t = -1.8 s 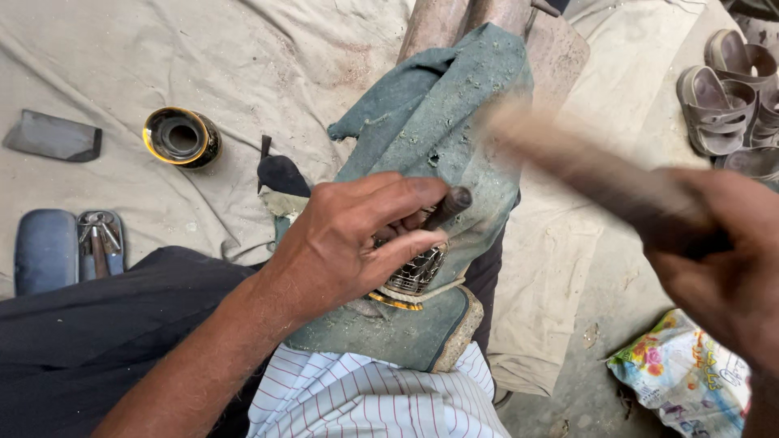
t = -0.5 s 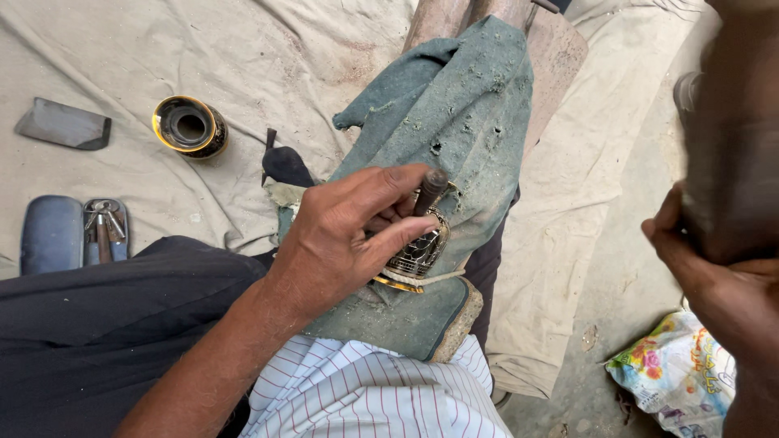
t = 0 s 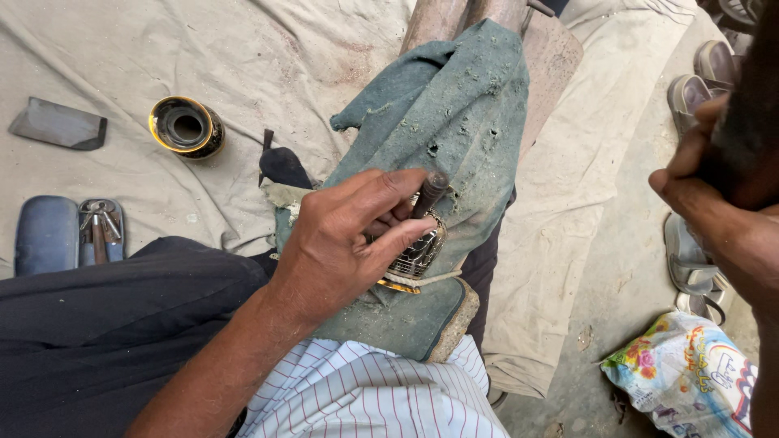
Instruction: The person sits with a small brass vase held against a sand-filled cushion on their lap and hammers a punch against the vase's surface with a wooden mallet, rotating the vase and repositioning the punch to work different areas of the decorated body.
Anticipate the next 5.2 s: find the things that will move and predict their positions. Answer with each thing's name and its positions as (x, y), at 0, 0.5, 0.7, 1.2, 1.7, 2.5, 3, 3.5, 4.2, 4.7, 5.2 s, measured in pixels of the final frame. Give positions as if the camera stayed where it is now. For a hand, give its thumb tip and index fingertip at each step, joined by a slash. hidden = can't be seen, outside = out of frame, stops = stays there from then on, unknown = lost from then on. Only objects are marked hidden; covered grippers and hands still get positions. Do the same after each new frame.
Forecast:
wooden mallet stick: (749, 116) (644, 94) (533, 142) (466, 120) (712, 77) (580, 180) (682, 129) (686, 136) (732, 152) (605, 188) (568, 220)
dark metal punch: (427, 198) (417, 194) (420, 192) (387, 204) (335, 212) (420, 220) (424, 214) (427, 219) (407, 221) (420, 223) (424, 226)
left hand: (435, 234)/(431, 178) (428, 225)/(418, 175) (428, 226)/(415, 179) (411, 221)/(386, 203) (371, 215)/(353, 204) (425, 246)/(418, 190) (427, 248)/(421, 198) (424, 251)/(421, 200) (417, 251)/(407, 201) (425, 255)/(417, 206) (428, 256)/(422, 212)
right hand: (664, 182)/(693, 138) (607, 170)/(604, 121) (622, 170)/(602, 123) (632, 145)/(589, 113) (603, 155)/(627, 82) (619, 239)/(627, 176) (614, 252)/(619, 178) (618, 254)/(635, 205) (612, 248)/(633, 211) (645, 267)/(626, 200) (619, 262)/(631, 196)

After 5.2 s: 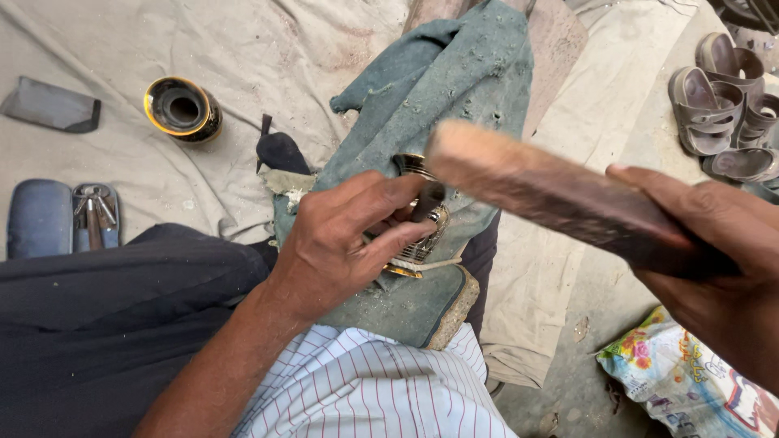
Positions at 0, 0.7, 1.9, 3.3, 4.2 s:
wooden mallet stick: (572, 201) (686, 117) (610, 156) (583, 214) (643, 151)
right hand: (623, 243)/(637, 175) (615, 230)/(627, 153) (628, 242)/(644, 200) (635, 251)/(635, 199) (629, 254)/(647, 216)

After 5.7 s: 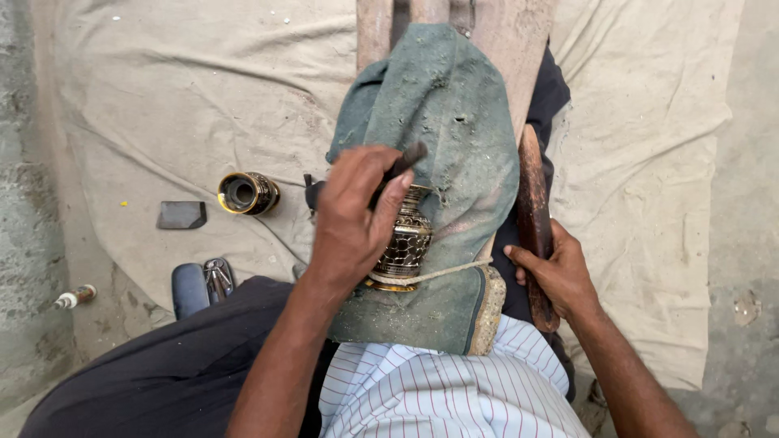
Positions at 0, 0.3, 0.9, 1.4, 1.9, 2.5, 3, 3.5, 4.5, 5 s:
wooden mallet stick: (536, 227) (537, 229) (597, 128) (452, 100) (577, 72) (418, 69) (555, 102) (714, 85) (696, 131) (637, 152)
dark metal punch: (399, 168) (381, 180) (396, 196) (398, 197) (404, 197) (412, 200) (418, 201) (423, 200) (397, 229) (401, 233)
left hand: (407, 171)/(403, 161) (402, 204)/(400, 165) (413, 216)/(397, 176) (415, 215)/(395, 178) (416, 218)/(395, 179) (420, 224)/(405, 185) (422, 227)/(410, 186) (425, 229)/(420, 180) (409, 254)/(392, 210) (412, 251)/(390, 208)
right hand: (510, 251)/(519, 233) (514, 251)/(520, 224) (576, 229)/(585, 203) (568, 176)/(557, 115) (539, 139)/(543, 96) (526, 158)/(512, 99) (590, 183)/(592, 131) (650, 218)/(639, 185) (601, 257)/(615, 218) (669, 231)/(667, 199)

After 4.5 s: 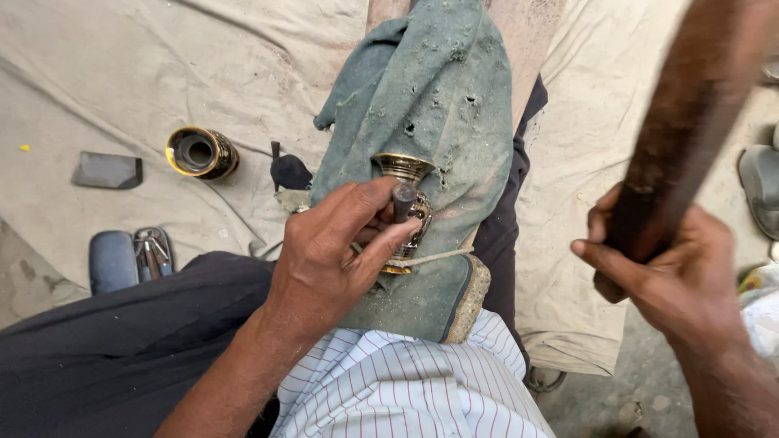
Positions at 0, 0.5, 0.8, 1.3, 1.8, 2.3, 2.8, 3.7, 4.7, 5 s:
wooden mallet stick: (682, 140) (635, 152) (557, 188) (574, 155) (559, 172) (725, 230) (607, 71) (586, 127) (709, 29) (699, 41)
dark metal punch: (403, 203) (407, 207) (414, 203) (419, 198) (411, 206) (381, 172) (390, 169) (399, 171) stops
left hand: (412, 231)/(401, 182) (414, 228)/(402, 178) (414, 228)/(405, 179) (420, 230)/(414, 183) (414, 229)/(411, 177) (394, 209)/(380, 154) (399, 209)/(384, 147) (404, 209)/(396, 155) stops
right hand: (582, 250)/(599, 214) (654, 228)/(657, 199) (642, 235)/(636, 191) (626, 216)/(633, 166) (640, 226)/(634, 182) (653, 223)/(692, 157) (645, 179)/(655, 93) (631, 196)/(629, 133) (639, 201)/(613, 123) (633, 185)/(641, 117)

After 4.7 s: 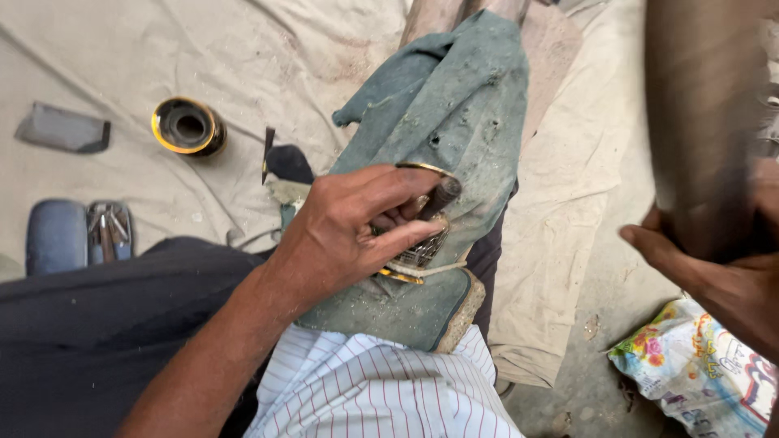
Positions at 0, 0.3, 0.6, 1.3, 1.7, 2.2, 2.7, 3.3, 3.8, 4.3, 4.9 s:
wooden mallet stick: (706, 122) (695, 129) (585, 193) (585, 197) (746, 143) (608, 94) (550, 108) (631, 43) (599, 70) (574, 171) (619, 126)
dark metal punch: (438, 200) (433, 198) (438, 197) (434, 202) (416, 195) (400, 165) (419, 168) (429, 170) (436, 174) stops
left hand: (434, 232)/(435, 186) (431, 233)/(433, 182) (434, 231)/(437, 186) (431, 234)/(435, 184) (430, 226)/(431, 176) (421, 192)/(405, 153) (433, 202)/(421, 153) (433, 205)/(421, 158) (439, 209)/(429, 159) stops
right hand: (628, 249)/(617, 181) (626, 236)/(636, 179) (637, 237)/(628, 169) (636, 244)/(620, 177) (645, 226)/(665, 229) (630, 190)/(644, 110) (626, 163)/(596, 80) (591, 156)/(597, 55) (599, 171)/(614, 90) (635, 216)/(599, 145) (632, 221)/(642, 134)

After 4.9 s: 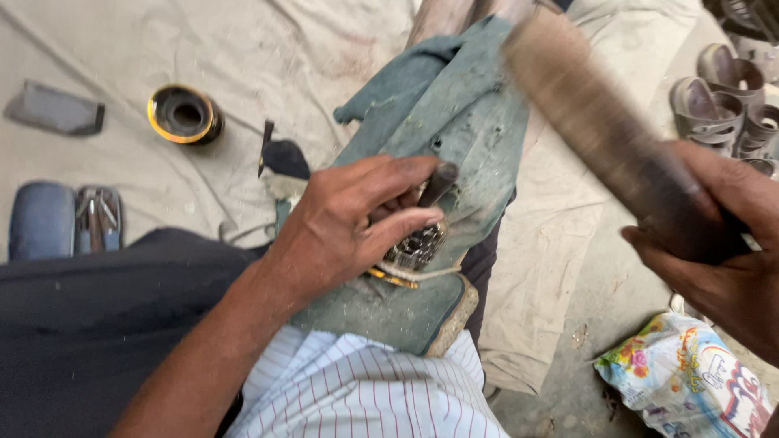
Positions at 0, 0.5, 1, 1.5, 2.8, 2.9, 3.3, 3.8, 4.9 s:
wooden mallet stick: (618, 144) (741, 144) (702, 141) (667, 121) (591, 172) (724, 125) (596, 174) (599, 184) (619, 124)
dark metal punch: (436, 186) (434, 189) (432, 194) (425, 167) (447, 183) (448, 182) (449, 185) (453, 190) (441, 178)
left hand: (435, 223)/(432, 166) (431, 228)/(434, 170) (430, 227)/(435, 178) (436, 208)/(423, 162) (445, 219)/(442, 168) (448, 215)/(445, 165) (452, 220)/(451, 163) (449, 227)/(455, 178) (442, 217)/(440, 164)
right hand: (626, 239)/(641, 153) (623, 238)/(632, 162) (625, 254)/(629, 192) (642, 230)/(665, 195) (628, 225)/(644, 198) (633, 223)/(651, 189) (631, 239)/(630, 175) (610, 245)/(627, 175) (634, 210)/(646, 133)

